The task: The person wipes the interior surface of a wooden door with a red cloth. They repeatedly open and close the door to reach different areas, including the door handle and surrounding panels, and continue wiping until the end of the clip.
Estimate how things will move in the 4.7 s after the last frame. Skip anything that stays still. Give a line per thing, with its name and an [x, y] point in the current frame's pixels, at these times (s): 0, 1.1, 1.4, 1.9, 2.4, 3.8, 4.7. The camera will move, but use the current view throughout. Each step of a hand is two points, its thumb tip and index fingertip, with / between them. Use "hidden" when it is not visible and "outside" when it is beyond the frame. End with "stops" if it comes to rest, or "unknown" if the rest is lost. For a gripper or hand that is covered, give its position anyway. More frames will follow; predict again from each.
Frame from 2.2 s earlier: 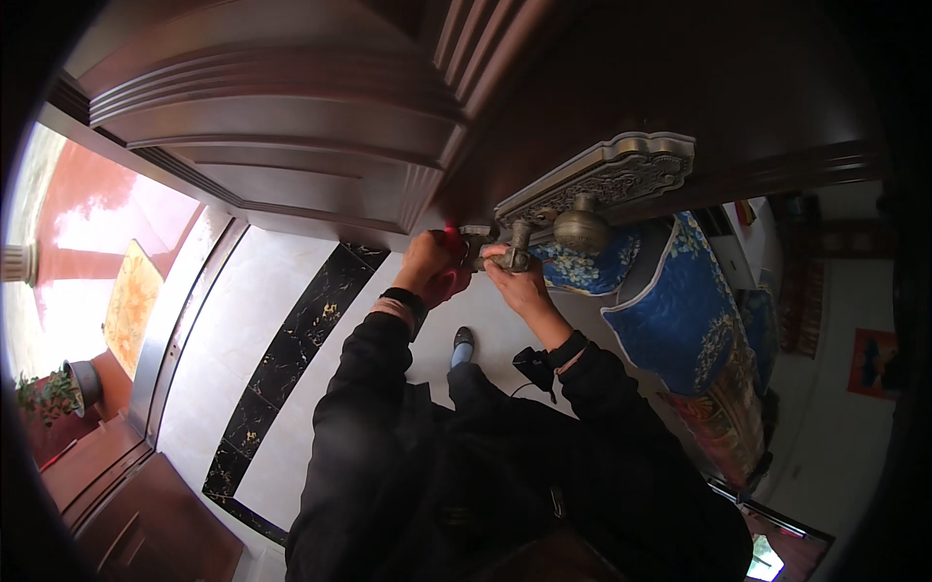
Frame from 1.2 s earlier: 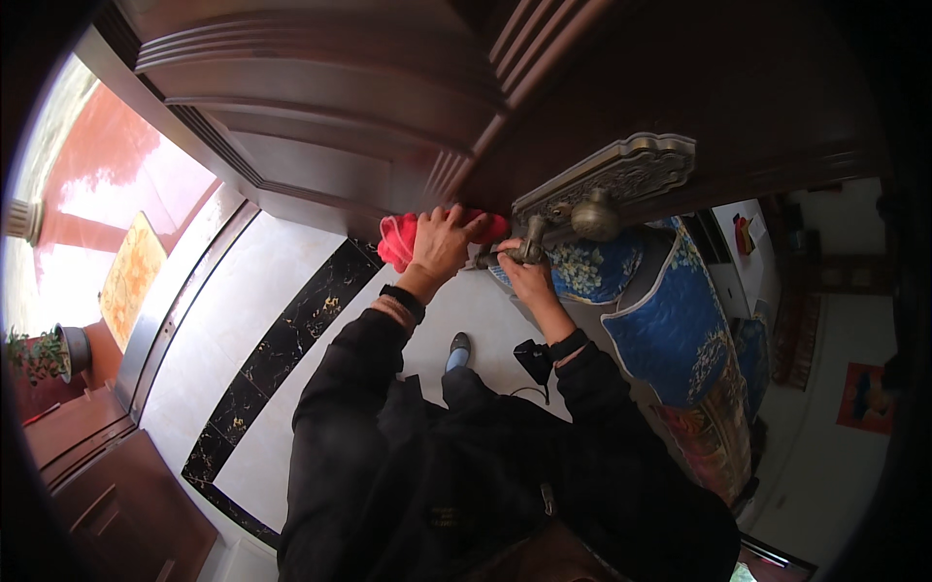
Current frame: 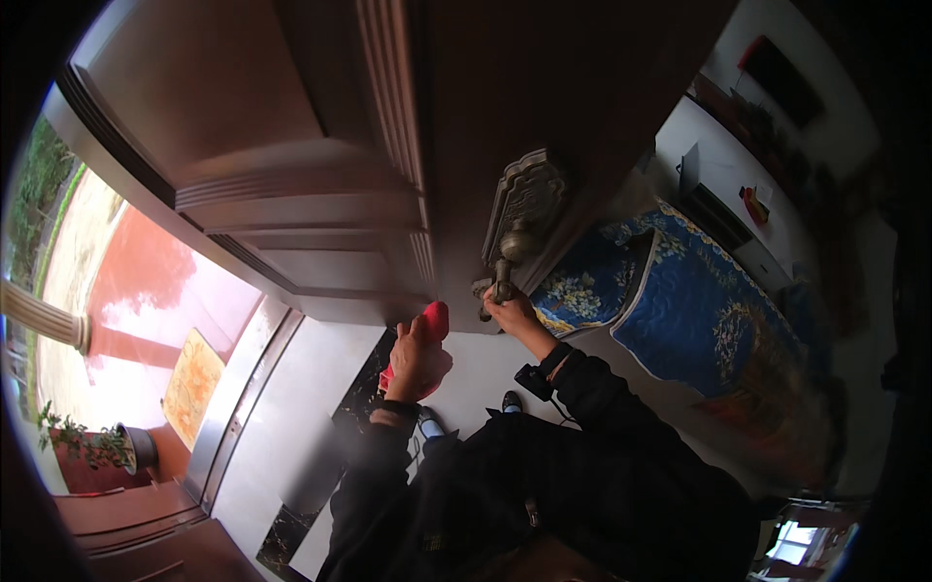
red cloth: [430, 338] [432, 351] [456, 350] [644, 208] [613, 40] [629, 142] [525, 312]
brown wooden door with ornate handle: [371, 167] [332, 71] [349, 29] [349, 29] [358, 58] [328, 108] [309, 116]
left hand: [437, 348]/[424, 315] [440, 359]/[430, 326] [458, 341]/[439, 303] [529, 265]/[549, 235] [534, 256]/[547, 254] [552, 261]/[569, 236] [561, 259]/[564, 252]
right hand: [484, 301]/[487, 296] [472, 294]/[478, 289] [478, 358]/[472, 312] [628, 246]/[658, 187] [597, 113]/[639, 39] [611, 170]/[643, 130] [533, 276]/[544, 251]

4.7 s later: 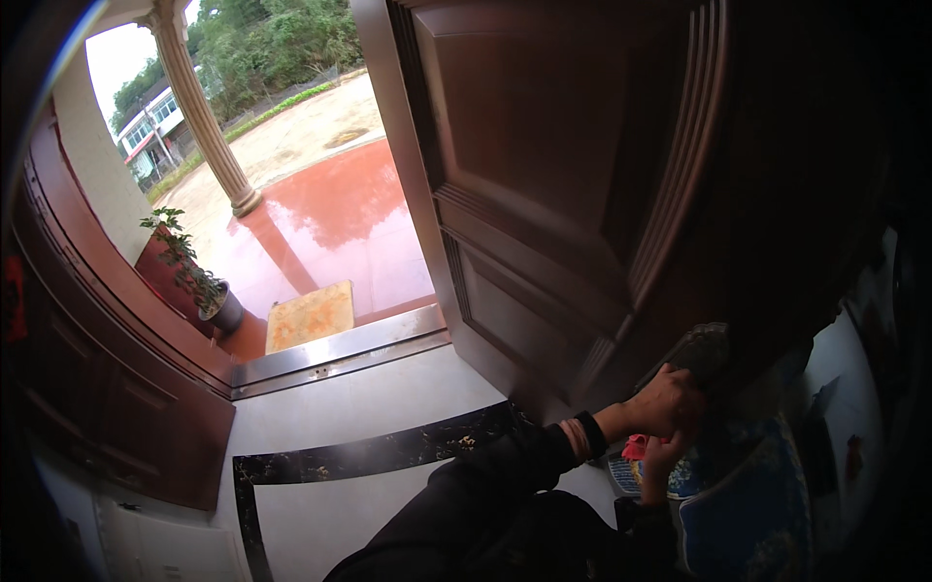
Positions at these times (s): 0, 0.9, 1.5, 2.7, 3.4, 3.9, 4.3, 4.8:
red cloth: [635, 448] [694, 386] [623, 470] [648, 52] [620, 28] [630, 31] [620, 36] [635, 43]
brown wooden door with ornate handle: [582, 204] [585, 208] [583, 164] [583, 164] [566, 141] [581, 159] [587, 156] [593, 155]
left hand: [691, 417]/[695, 412] [672, 397]/[683, 363] [648, 412]/[666, 376] [420, 313]/[425, 284] [422, 171]/[422, 140] [452, 150]/[448, 117] [456, 149]/[451, 116] [463, 149]/[456, 117]
right hand: [659, 424]/[679, 408] [669, 410]/[694, 382] [620, 477]/[630, 440] [652, 79]/[669, 32] [629, 74]/outside [645, 57]/outside [632, 59]/outside [646, 65]/[625, 2]

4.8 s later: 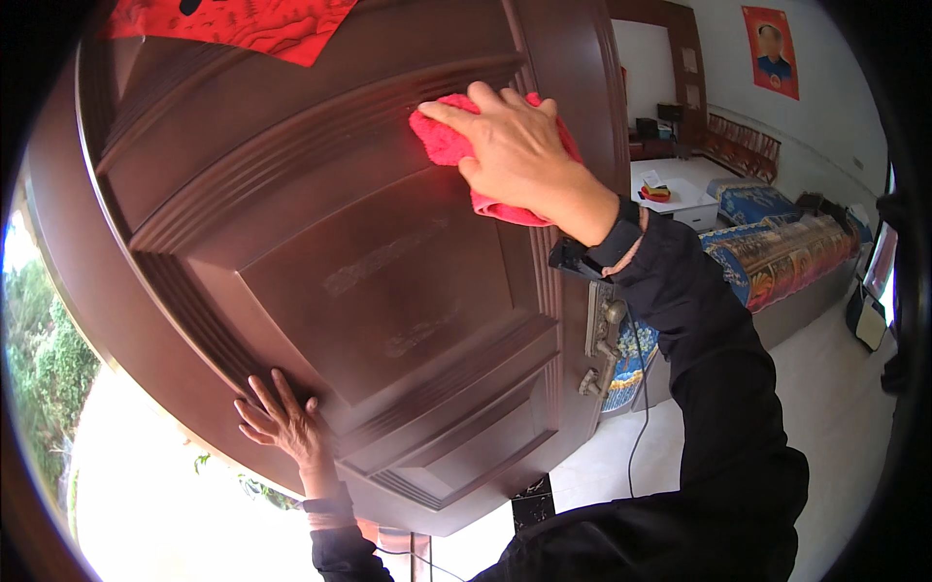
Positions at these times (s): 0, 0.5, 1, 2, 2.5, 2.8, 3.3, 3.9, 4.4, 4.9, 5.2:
red cloth: [459, 141] [423, 122] [465, 196] [455, 148] [490, 163] [418, 109] [384, 120] [570, 54] [520, 34] [483, 107] [264, 123]
brown wooden door with ornate handle: [379, 291] [375, 293] [376, 293] [378, 292] [379, 291] [380, 291] [374, 286] [375, 281] [386, 263] [396, 271] [380, 282]
right hand: [476, 154]/[432, 108] [446, 145]/[396, 113] [453, 164]/[434, 113] [459, 158]/[432, 107] [489, 148]/[467, 97] [427, 136]/[393, 98] [395, 133]/[348, 121] [555, 18]/outside [500, 2]/outside [447, 57]/[415, 18] [228, 82]/[219, 49]

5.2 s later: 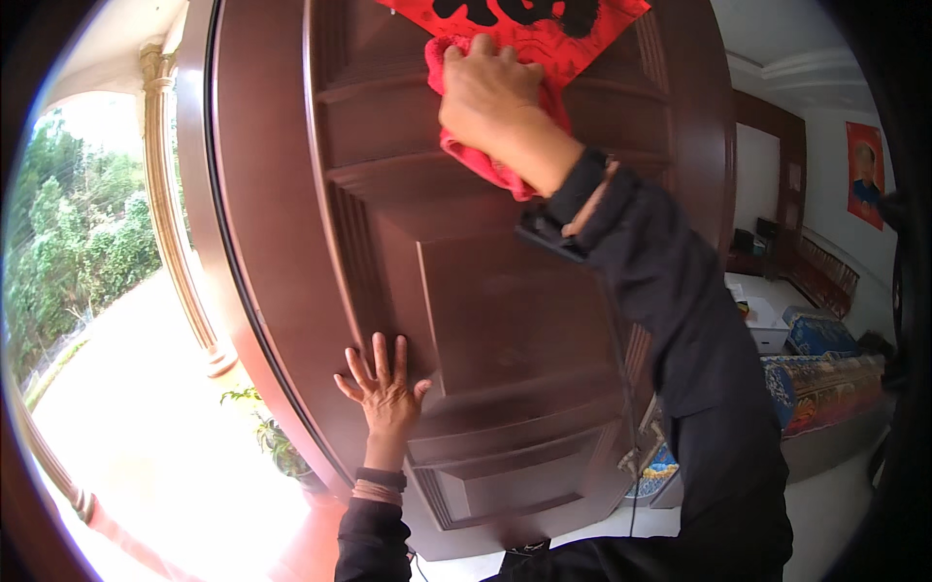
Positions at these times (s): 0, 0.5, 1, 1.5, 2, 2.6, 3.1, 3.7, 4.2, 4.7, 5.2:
red cloth: [481, 138] [324, 164] [452, 337] [570, 403] [588, 514] [619, 392] [573, 491] [572, 470] [624, 493] [635, 463] [600, 500]
brown wooden door with ornate handle: [495, 306] [481, 346] [497, 331] [490, 322] [499, 355] [527, 380] [531, 390] [543, 413] [543, 413] [553, 459] [542, 470]
left hand: [433, 379]/[398, 340] [431, 377]/[396, 338] [399, 379]/[362, 346] [412, 386]/[358, 339] [425, 389]/[372, 344] [547, 419]/[553, 379] [542, 419]/[543, 373] [581, 433]/[584, 395] [627, 464]/[624, 452] [628, 447]/[620, 453] [640, 422]/[637, 436]
right hand: [464, 91]/[459, 60] [328, 155]/[328, 135] [376, 357]/[364, 322] [563, 426]/[571, 395] [594, 489]/[596, 484] [594, 411]/[630, 383] [565, 492]/[580, 484] [568, 466]/[593, 470] [621, 490]/[628, 485] [623, 467]/[640, 457] [598, 497]/[607, 497]

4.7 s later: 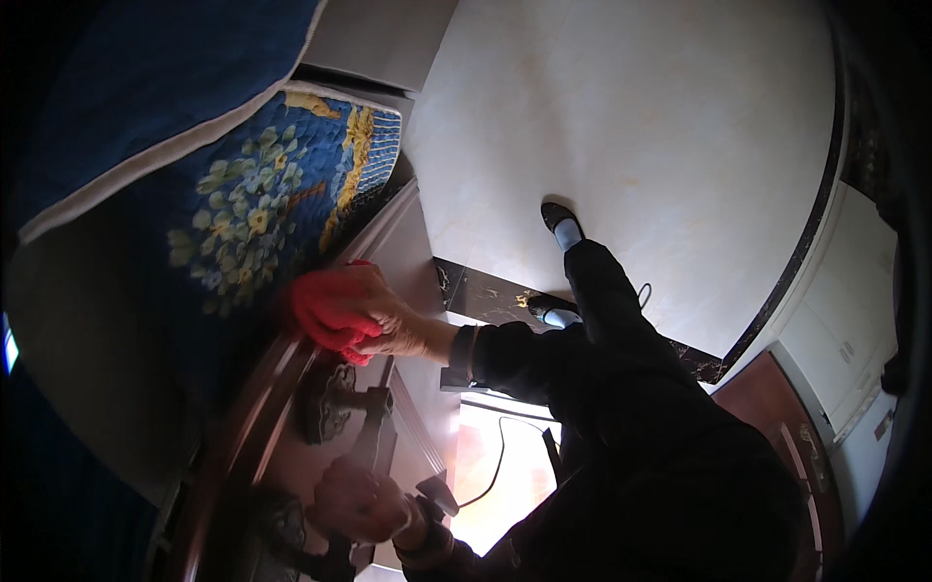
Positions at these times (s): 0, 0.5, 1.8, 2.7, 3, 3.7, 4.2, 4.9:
red cloth: [335, 310] [391, 245] [415, 231] [533, 354] [642, 469] [652, 415] [632, 446] [693, 382]
brown wooden door with ornate handle: [335, 422] [348, 397] [364, 391] [262, 549] [247, 538] outside stops
left hand: [339, 498]/[346, 485] [302, 558]/[323, 531] [292, 522]/[321, 507] [312, 413]/[327, 429] [335, 372]/[312, 365] [678, 413]/[576, 399] [621, 528]/[554, 408] [694, 459]/[658, 439]
right hand: [346, 352]/[319, 304] [386, 254]/[386, 223] [409, 213]/[403, 210] [583, 329]/[501, 306] [692, 459]/[610, 454] [678, 454]/[636, 409] [663, 436]/[600, 406] [658, 327]/[623, 329]

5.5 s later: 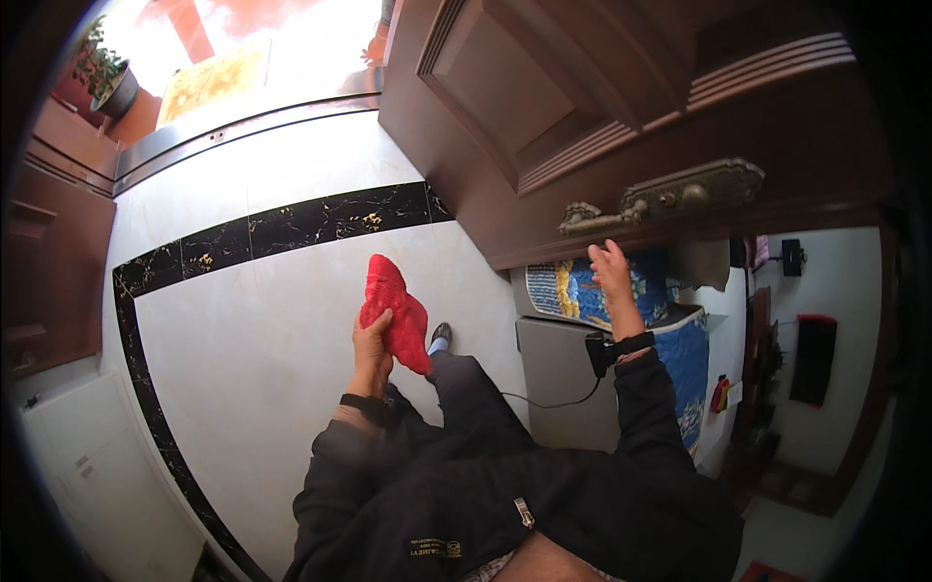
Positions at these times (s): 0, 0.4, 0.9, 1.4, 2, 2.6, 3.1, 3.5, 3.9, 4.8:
red cloth: [396, 313] [477, 253] [522, 222] [425, 122] [513, 254] [443, 195] [451, 190] [497, 200] [431, 104] [538, 239]
brown wooden door with ornate handle: [626, 109] [592, 92] [530, 107] [569, 137] [577, 150] [581, 170] [563, 150] [548, 115] [545, 96] [540, 90]
left hand: [392, 309]/[383, 296] [479, 250]/[468, 249] [508, 210]/[511, 212] [431, 113]/[429, 111] [515, 242]/[509, 246] [438, 185]/[437, 186] [464, 191]/[451, 188] [503, 194]/[501, 192] [442, 98]/[437, 93] [541, 233]/[547, 228]
right hand: [587, 249]/[598, 240] [613, 217]/[592, 223] [627, 228]/[609, 242] [657, 262]/[643, 278] [693, 287]/[682, 291] [672, 277]/[662, 285] [663, 261]/[651, 272] [657, 259]/[641, 269] [634, 244]/[620, 264] [621, 232]/[604, 239]

